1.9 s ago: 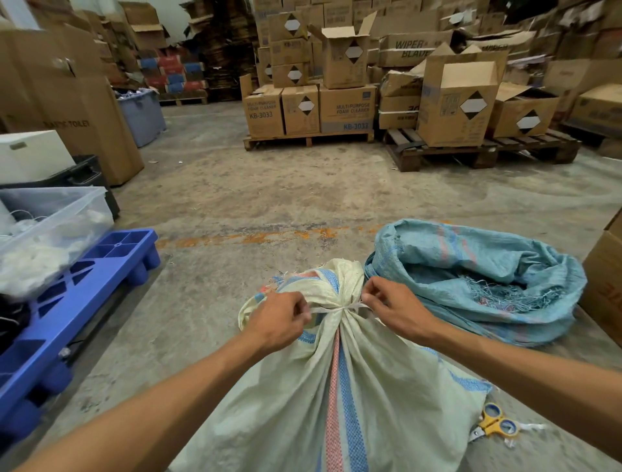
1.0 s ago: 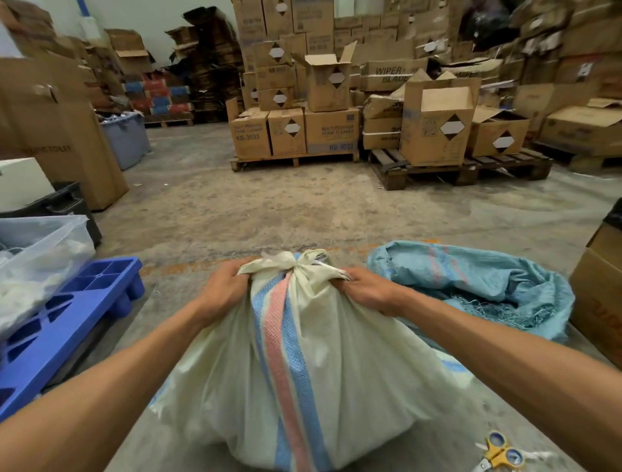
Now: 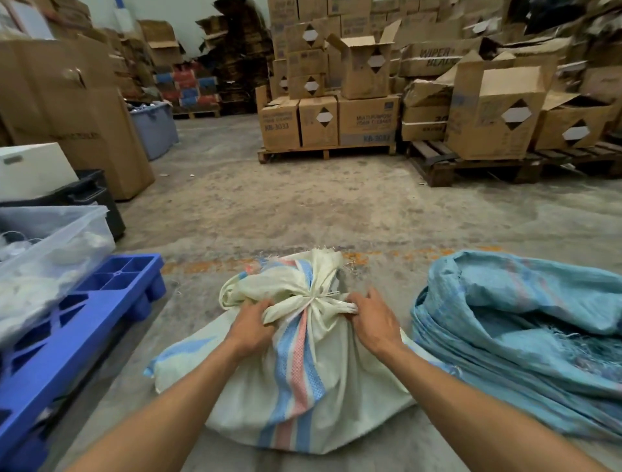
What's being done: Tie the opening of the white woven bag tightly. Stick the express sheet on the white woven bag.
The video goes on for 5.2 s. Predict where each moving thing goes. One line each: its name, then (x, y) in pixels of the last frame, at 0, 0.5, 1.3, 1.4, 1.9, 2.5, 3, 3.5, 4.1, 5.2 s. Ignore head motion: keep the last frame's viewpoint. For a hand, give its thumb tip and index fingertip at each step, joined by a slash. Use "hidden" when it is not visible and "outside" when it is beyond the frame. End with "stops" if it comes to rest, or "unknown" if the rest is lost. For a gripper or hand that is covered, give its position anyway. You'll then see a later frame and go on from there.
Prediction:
white woven bag with stripes: (296, 355) outside stops
blue woven bag: (525, 336) (525, 336) (525, 336) (525, 336) (525, 336) (592, 323) (582, 323) (566, 312) (558, 315) (522, 307)
white express sheet: hidden hidden hidden hidden hidden hidden (574, 346) (577, 330) (584, 329) outside
left hand: (278, 323)/(281, 314) (289, 341)/(293, 308) (490, 349)/(486, 344) (501, 346)/(482, 335) (484, 382)/(505, 330) (516, 308)/(510, 297) (571, 278)/(557, 300) (524, 281)/(584, 248) (543, 291)/(537, 286) (562, 330)/(553, 326)
right hand: (353, 309)/(346, 306) (334, 339)/(341, 299) (566, 390)/(567, 347) (594, 398)/(593, 369) (583, 422)/(577, 368) (595, 340)/(602, 322) (579, 337)/(575, 327) (571, 313)/(567, 310) (589, 319)/(587, 317) outside

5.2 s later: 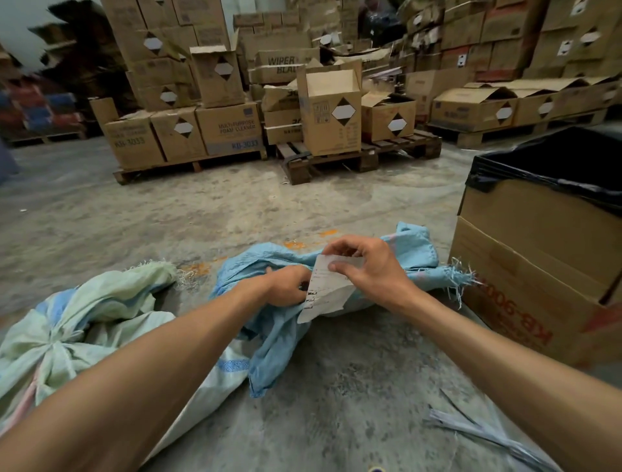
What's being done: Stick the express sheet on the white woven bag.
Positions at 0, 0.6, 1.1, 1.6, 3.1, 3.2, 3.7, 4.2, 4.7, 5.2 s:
white woven bag with stripes: (87, 336) (87, 336) (87, 336) (87, 336) (28, 399) stops
blue woven bag: (321, 282) (323, 290) (303, 296) (302, 311) stops
white express sheet: (328, 287) (315, 317) (337, 326) (325, 329) (105, 396) (117, 390) (110, 396) (104, 399) (105, 400) (114, 413)
left hand: (313, 297)/(316, 294) (311, 294)/(301, 300) (297, 303)/(290, 307) (288, 277)/(295, 290) (73, 395)/(78, 325) (69, 394)/(85, 323) (85, 405)/(79, 366) (111, 411)/(110, 351) (119, 442)/(112, 360) (124, 451)/(103, 368)
right hand: (330, 265)/(324, 254) (331, 307)/(326, 297) (347, 307)/(343, 295) (324, 282)/(316, 274) (119, 361)/(108, 352) (116, 364)/(97, 352) (150, 375)/(124, 365) (130, 438)/(123, 365) (155, 441)/(118, 425) outside/(143, 444)

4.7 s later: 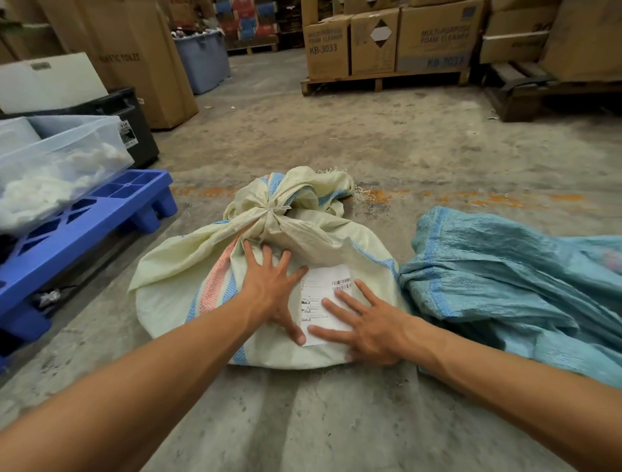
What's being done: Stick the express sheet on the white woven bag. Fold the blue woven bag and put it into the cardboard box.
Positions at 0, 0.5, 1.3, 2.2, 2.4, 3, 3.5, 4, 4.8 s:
blue woven bag: (520, 287) (520, 287) (520, 287) (520, 287) (520, 287) (520, 287) (520, 287) (586, 319) (598, 333)
white express sheet: (325, 302) (335, 321) stops
left hand: (307, 337)/(308, 258) (312, 348)/(301, 263) (317, 363)/(301, 276) (339, 343)/(333, 298) (334, 333)/(330, 292) (329, 333)/(325, 292) (456, 265)/(431, 270) (462, 208)/(454, 252) (518, 219)/(504, 212)
right hand: (338, 354)/(309, 322) (365, 425)/(327, 351) (348, 365)/(341, 299) (385, 384)/(359, 333) (381, 396)/(357, 335) (376, 365)/(369, 355) (553, 278)/(548, 258) outside outside

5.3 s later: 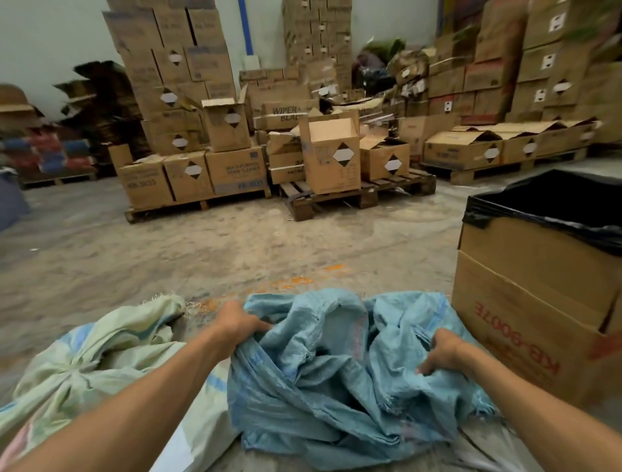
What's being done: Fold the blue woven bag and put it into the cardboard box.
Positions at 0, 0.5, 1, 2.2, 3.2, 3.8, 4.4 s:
blue woven bag: (350, 370) (332, 327) (306, 310) (281, 256) (278, 251) (288, 255) (278, 281)
left hand: (275, 332)/(260, 327) (188, 285)/(186, 293) (159, 239)/(173, 269) (116, 186)/(103, 177) (130, 144)/(146, 133) (226, 184)/(236, 177) (217, 191)/(218, 192)
right hand: (414, 372)/(430, 358) (487, 282)/(496, 268) (471, 255)/(471, 260) (439, 198)/(429, 183) (347, 206)/(343, 198) (344, 203)/(330, 190) (380, 196)/(372, 201)

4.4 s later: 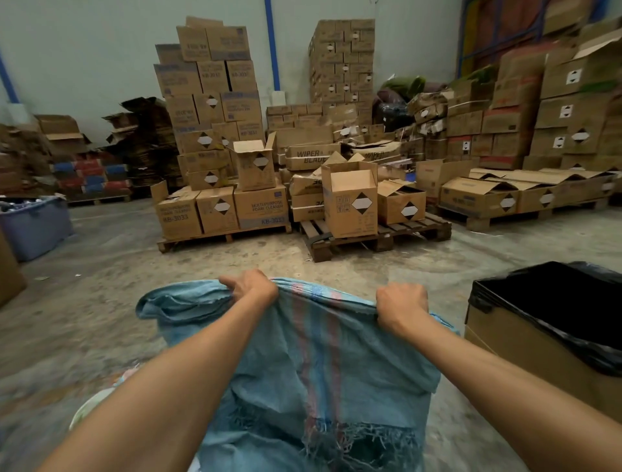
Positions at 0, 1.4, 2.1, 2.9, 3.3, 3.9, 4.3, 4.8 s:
blue woven bag: (306, 375) (339, 314) (359, 304) (359, 291) (361, 291) (351, 305) (346, 328) (326, 334)
left hand: (259, 286)/(259, 283) (340, 219)/(355, 198) (331, 364)/(321, 332) (352, 315)/(335, 271) (357, 302)/(349, 276) (342, 281)/(333, 271) (345, 282)/(330, 277) (337, 278)/(309, 278)
right hand: (391, 301)/(385, 300) (328, 249)/(337, 229) (379, 200)/(361, 205) (362, 193)/(347, 196) (367, 194)/(351, 199) (391, 249)/(368, 278) (341, 311)/(343, 294) (321, 312)/(321, 305)

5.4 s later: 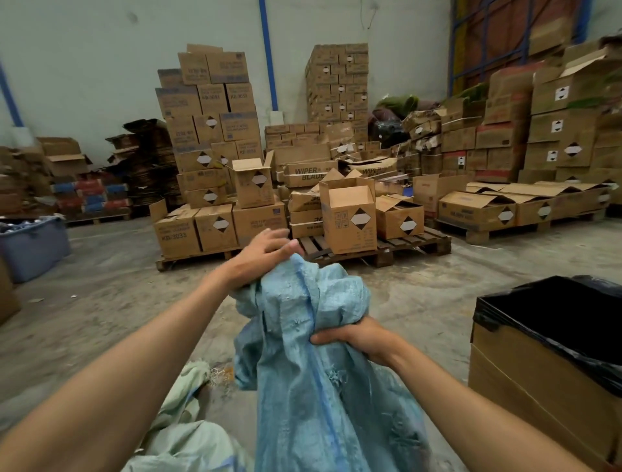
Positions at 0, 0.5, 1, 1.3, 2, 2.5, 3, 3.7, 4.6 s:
blue woven bag: (316, 360) (330, 359) (289, 365) (302, 340) (297, 347) (325, 346) (315, 326) (310, 338) (517, 259)
left hand: (305, 243)/(299, 250) (312, 327)/(300, 301) (265, 295)/(249, 305) (277, 293)/(291, 303) (306, 322)/(316, 339) (242, 330)/(269, 356) (256, 329)/(277, 330) (288, 327)/(280, 325) (456, 291)/(465, 273)
right hand: (313, 342)/(314, 317) (301, 289)/(316, 273) (279, 387)/(334, 307) (269, 385)/(312, 325) (298, 308)/(302, 314) (339, 306)/(332, 318) (348, 295)/(354, 300) (325, 357)/(328, 319) (512, 272)/(542, 265)

